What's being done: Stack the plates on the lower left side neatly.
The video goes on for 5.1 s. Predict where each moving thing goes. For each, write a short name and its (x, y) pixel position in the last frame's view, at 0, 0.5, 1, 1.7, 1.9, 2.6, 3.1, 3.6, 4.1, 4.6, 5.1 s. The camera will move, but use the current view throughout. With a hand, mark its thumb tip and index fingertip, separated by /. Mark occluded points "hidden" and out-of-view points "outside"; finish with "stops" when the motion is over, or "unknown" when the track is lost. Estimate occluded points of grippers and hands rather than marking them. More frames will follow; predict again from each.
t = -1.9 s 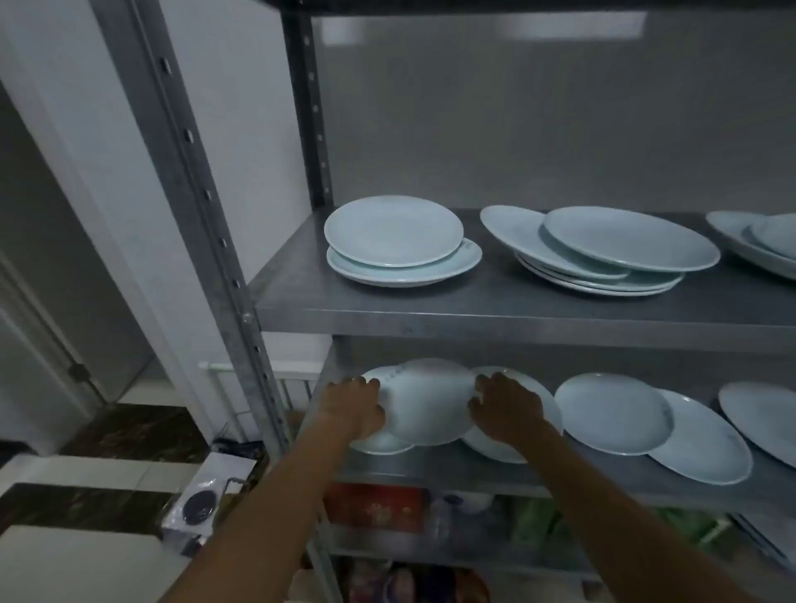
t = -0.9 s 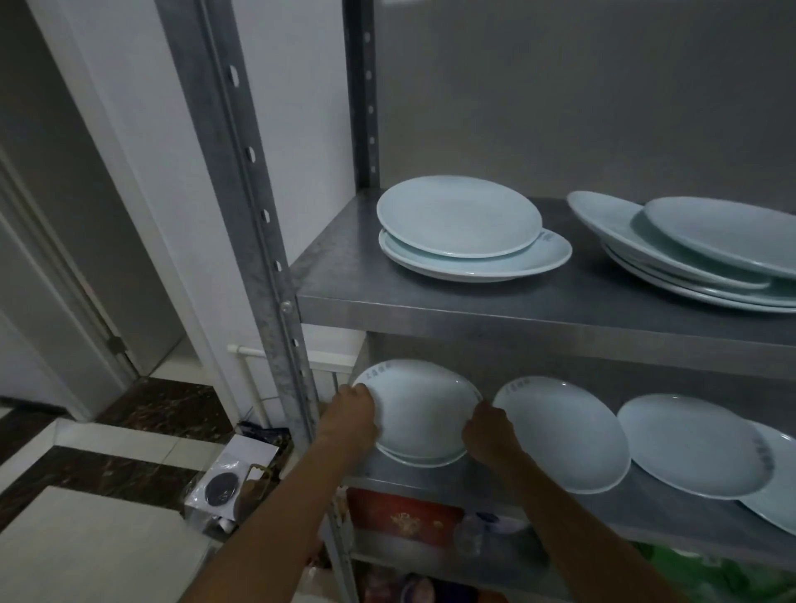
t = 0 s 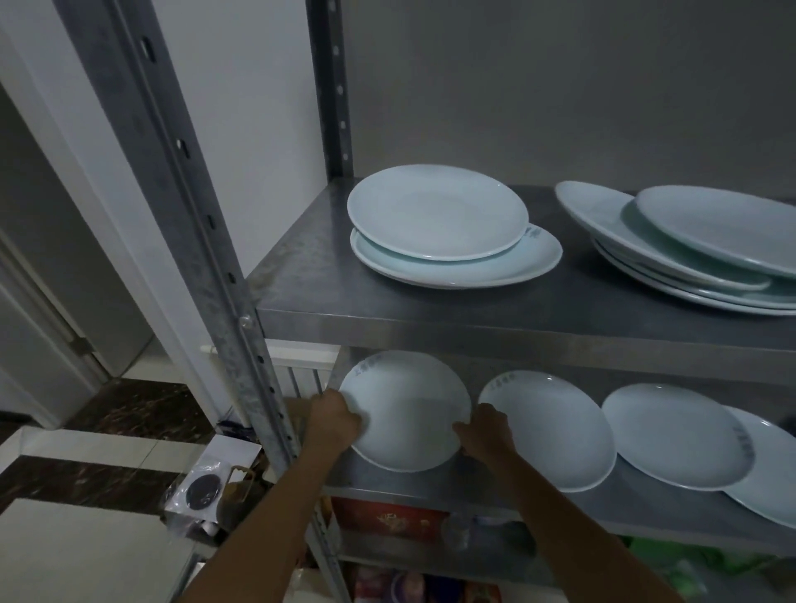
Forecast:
large white plate with lettering: (404, 410) (527, 404) (552, 427) stops
small plain white plate: (383, 422) (383, 422) (383, 422) (406, 420) (398, 420) (416, 413) (407, 411) stops
small white plate with lettering: (678, 436) (678, 436) (678, 436) (678, 436) (678, 436) (678, 436) (678, 436) (678, 436) (678, 436) (680, 430) (750, 448)
left hand: (356, 413)/(336, 402) (463, 392)/(451, 376) (504, 423)/(489, 411) (364, 401)/(352, 381) (354, 421)/(344, 414) (384, 413)/(366, 402) (446, 388)/(435, 362) (669, 428)/(654, 407) (732, 436)/(706, 413) (674, 456)/(649, 429) (705, 443)/(693, 441)
right hand: (457, 423)/(472, 419) (590, 408)/(600, 409) (620, 447)/(629, 453) (470, 408)/(468, 397) (446, 440)/(454, 419) (466, 425)/(470, 407) (571, 414)/(572, 405) outside outside (749, 435)/(751, 430) outside

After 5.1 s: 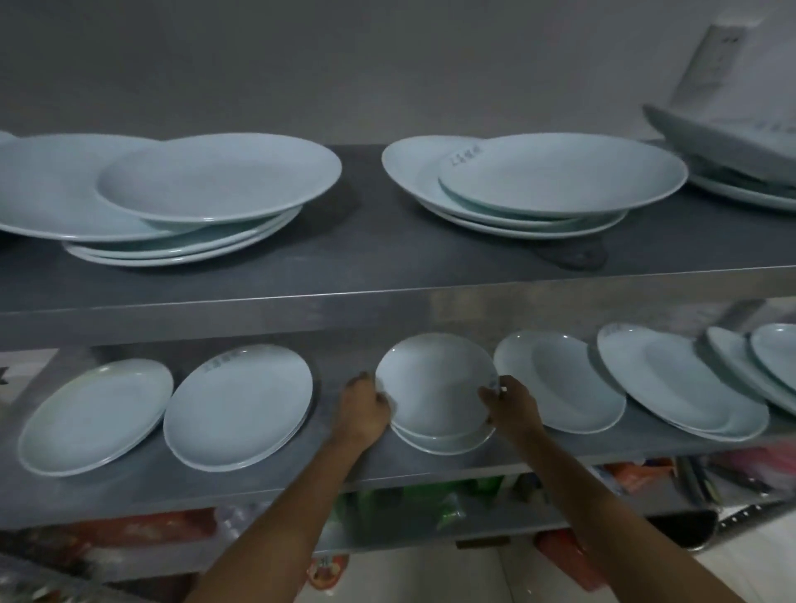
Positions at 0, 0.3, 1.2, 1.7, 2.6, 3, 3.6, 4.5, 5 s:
small white plate with lettering: (437, 385) (442, 402) (436, 398) stops
white round plate with lettering: (777, 353) (777, 353) (777, 353) (777, 353) (774, 377) (737, 370) (700, 387) (725, 385) (749, 374)
left hand: (377, 391)/(373, 390) (394, 407)/(384, 391) (643, 435)/(628, 419) outside/(789, 389) outside/(788, 360) (783, 372)/(764, 341) (756, 379)/(736, 347) outside/(777, 355) (727, 392)/(706, 387)
right hand: (483, 387)/(489, 387) (496, 402)/(503, 405) (747, 457)/(755, 465) outside outside outside outside outside outside

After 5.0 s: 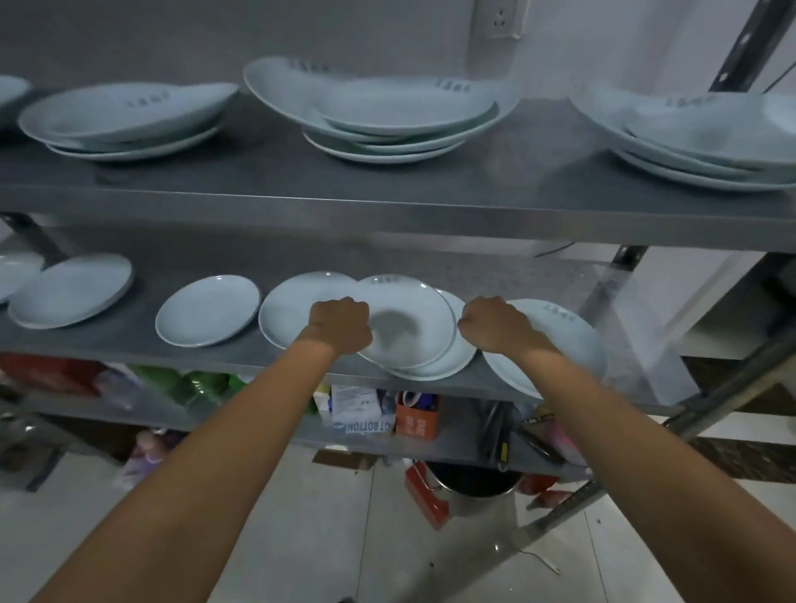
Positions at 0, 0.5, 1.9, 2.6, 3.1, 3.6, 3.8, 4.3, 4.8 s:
small white plate with lettering: (208, 310) (208, 310) (208, 310) (208, 310) (208, 310) (208, 310) (215, 311) (218, 313) (183, 303)
white round plate with lettering: (400, 321) (399, 320) (421, 335) (432, 331) stops
left hand: (359, 324)/(357, 321) (349, 307)/(349, 291) (359, 312)/(359, 306) (257, 301)/(259, 294) (202, 297)/(205, 288) (161, 312)/(167, 299) (156, 314)/(165, 296) (167, 323)/(171, 300) (123, 312)/(126, 290)
right hand: (472, 327)/(479, 333) (443, 330)/(444, 328) (460, 309)/(459, 315) (390, 270)/(397, 276) (314, 274)/(318, 275) (256, 286)/(265, 288) (254, 299)/(259, 298) (251, 299)/(260, 288) (218, 288)/(227, 279)

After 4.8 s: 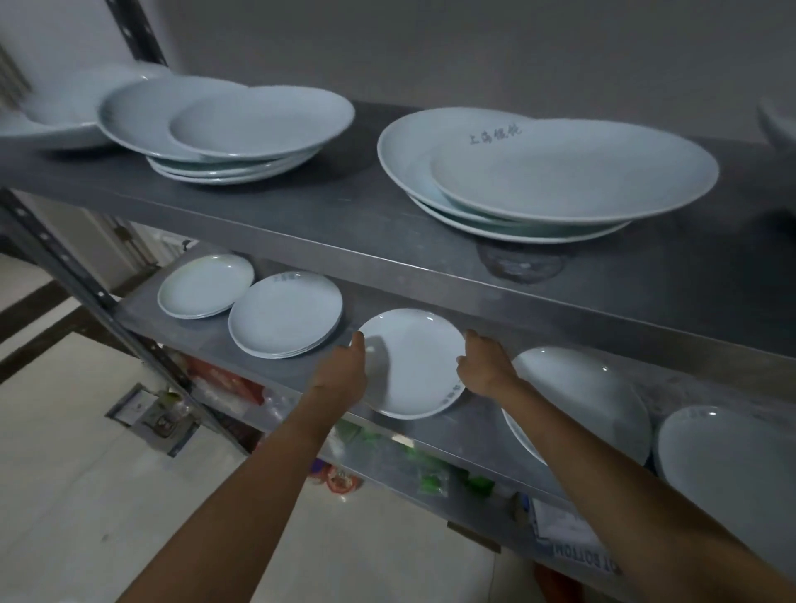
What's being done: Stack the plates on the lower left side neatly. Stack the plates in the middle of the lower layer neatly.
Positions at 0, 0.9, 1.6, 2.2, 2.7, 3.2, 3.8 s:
small white plate with lettering: (410, 363) (226, 327) (173, 288) (188, 279) stops
left hand: (354, 368)/(355, 338) (153, 340)/(160, 308) (118, 287)/(128, 259) (150, 280)/(156, 256) (146, 268)/(153, 252) (184, 266)/(200, 247) (191, 313)/(193, 309)
right hand: (460, 357)/(466, 345) (284, 316)/(294, 295) (224, 280)/(238, 274) (230, 276)/(240, 273) (229, 265)/(244, 270) (295, 271)/(315, 274) (303, 315)/(310, 322)

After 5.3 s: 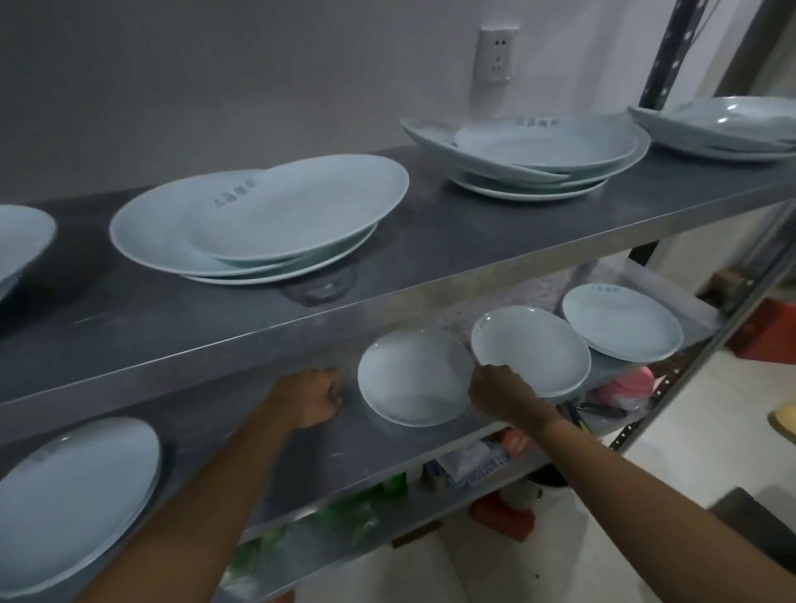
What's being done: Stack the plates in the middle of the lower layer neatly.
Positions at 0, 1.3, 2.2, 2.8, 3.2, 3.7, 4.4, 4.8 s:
plain white round plate: (418, 375) (506, 350) (528, 340) (517, 345) (517, 345) (533, 341) (559, 339) (559, 339)
white round plate with lettering: (621, 321) (621, 321) (621, 321) (621, 321) (620, 323) (611, 326) (600, 332) (592, 338)
left hand: (340, 399)/(329, 394) (466, 357)/(445, 359) (526, 343)/(511, 341) (622, 340)/(604, 321) (623, 340)/(600, 321) (601, 351)/(576, 331) (593, 306)/(576, 296) (581, 317)/(566, 294)
right hand: (479, 387)/(479, 394) (575, 354)/(572, 332) (595, 323)/(592, 320) (677, 309)/(670, 307) (677, 298)/(662, 294) (668, 299)/(653, 293) (674, 306)/(664, 302) (669, 314)/(659, 306)

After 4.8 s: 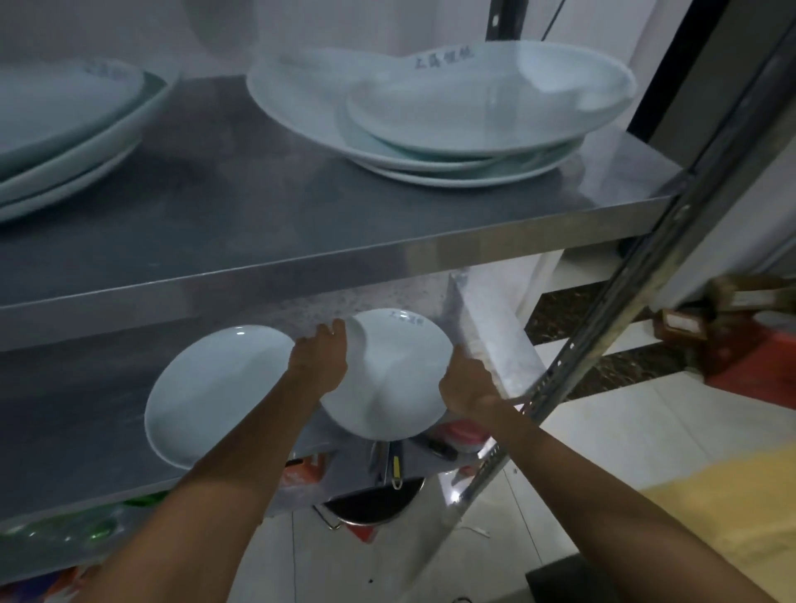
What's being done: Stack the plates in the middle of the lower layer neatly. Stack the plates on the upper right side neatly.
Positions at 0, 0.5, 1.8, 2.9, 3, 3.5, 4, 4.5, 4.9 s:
white round plate with lettering: (387, 373) (328, 344) (257, 357) stops
pale blue-white dish with lettering: (490, 97) (490, 97) (490, 97) (490, 97) (490, 97) (490, 97) (475, 96) (407, 61) (400, 106)
pale blue-white oval dish: (305, 99) (305, 99) (305, 99) (305, 99) (305, 99) (305, 99) (305, 99) (390, 151) (399, 176)
left hand: (335, 355)/(333, 320) (239, 344)/(240, 309) (182, 381)/(180, 367) unknown
right hand: (450, 370)/(455, 352) (385, 321)/(390, 293) (336, 356)/(352, 343) unknown

